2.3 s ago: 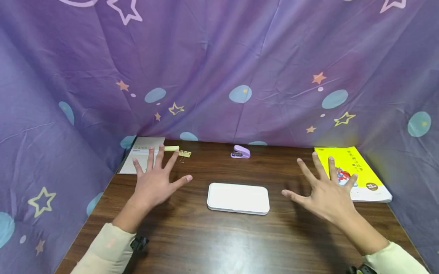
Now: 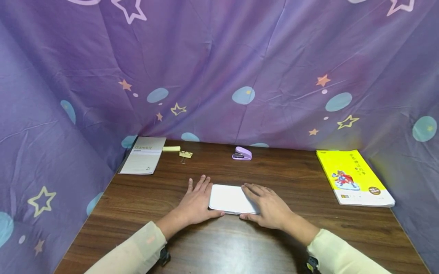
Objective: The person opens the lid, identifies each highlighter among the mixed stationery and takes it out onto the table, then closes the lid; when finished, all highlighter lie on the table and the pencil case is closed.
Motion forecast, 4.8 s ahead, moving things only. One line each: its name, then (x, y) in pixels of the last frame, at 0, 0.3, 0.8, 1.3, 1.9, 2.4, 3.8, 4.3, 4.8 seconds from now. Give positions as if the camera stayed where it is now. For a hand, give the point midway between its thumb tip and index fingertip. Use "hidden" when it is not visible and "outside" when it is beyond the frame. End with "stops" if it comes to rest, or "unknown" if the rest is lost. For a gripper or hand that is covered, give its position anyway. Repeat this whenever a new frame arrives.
right hand: (247, 198) (248, 198) (247, 198) (248, 197) (248, 195) (248, 191) (259, 187) (258, 192) unknown

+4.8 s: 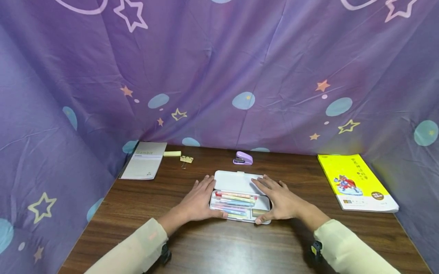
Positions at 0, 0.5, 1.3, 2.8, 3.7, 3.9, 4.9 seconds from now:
yellow highlighter: (239, 198) (239, 198) (239, 198) (237, 197) (243, 193) (249, 193) (288, 193)

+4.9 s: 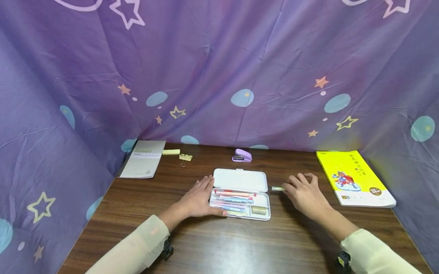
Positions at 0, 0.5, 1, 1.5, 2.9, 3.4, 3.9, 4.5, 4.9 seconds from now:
yellow highlighter: (287, 190) (293, 193) stops
right hand: (289, 187) (295, 190) (296, 190) (293, 190) (250, 192) (239, 197) (234, 197) stops

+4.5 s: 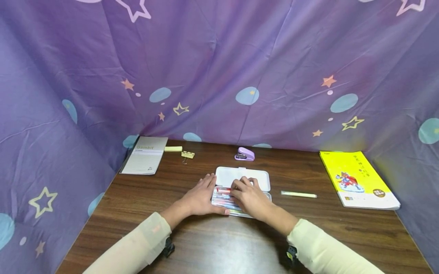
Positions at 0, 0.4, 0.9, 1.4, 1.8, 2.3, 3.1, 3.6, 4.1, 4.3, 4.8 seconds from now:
blue highlighter: (233, 197) (233, 197) (233, 196) (237, 194) (245, 192) (264, 190) (292, 193) (298, 198) stops
right hand: (236, 196) (235, 196) (235, 195) (240, 193) (248, 191) (266, 188) (297, 192) (302, 194) stops

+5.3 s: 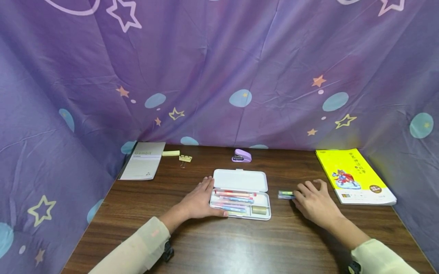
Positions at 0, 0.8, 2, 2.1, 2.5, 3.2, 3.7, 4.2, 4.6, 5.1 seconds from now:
pink highlighter: (237, 194) (237, 194) (237, 194) (237, 194) (231, 192) (233, 192) (237, 191) (243, 191) (254, 190) (266, 190)
right hand: (299, 194) (268, 191) (236, 194) (235, 194) (234, 193) (237, 192) (241, 190) (249, 189) (257, 189) (271, 188)

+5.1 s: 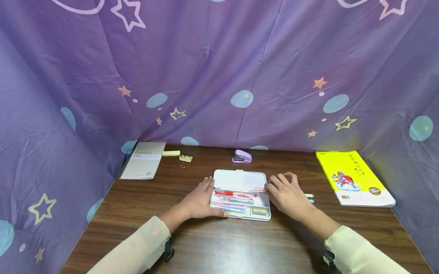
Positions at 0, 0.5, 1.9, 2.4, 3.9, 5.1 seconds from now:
pink highlighter: (267, 190) (280, 191) (294, 203) stops
right hand: (272, 189) (285, 191) (299, 200) stops

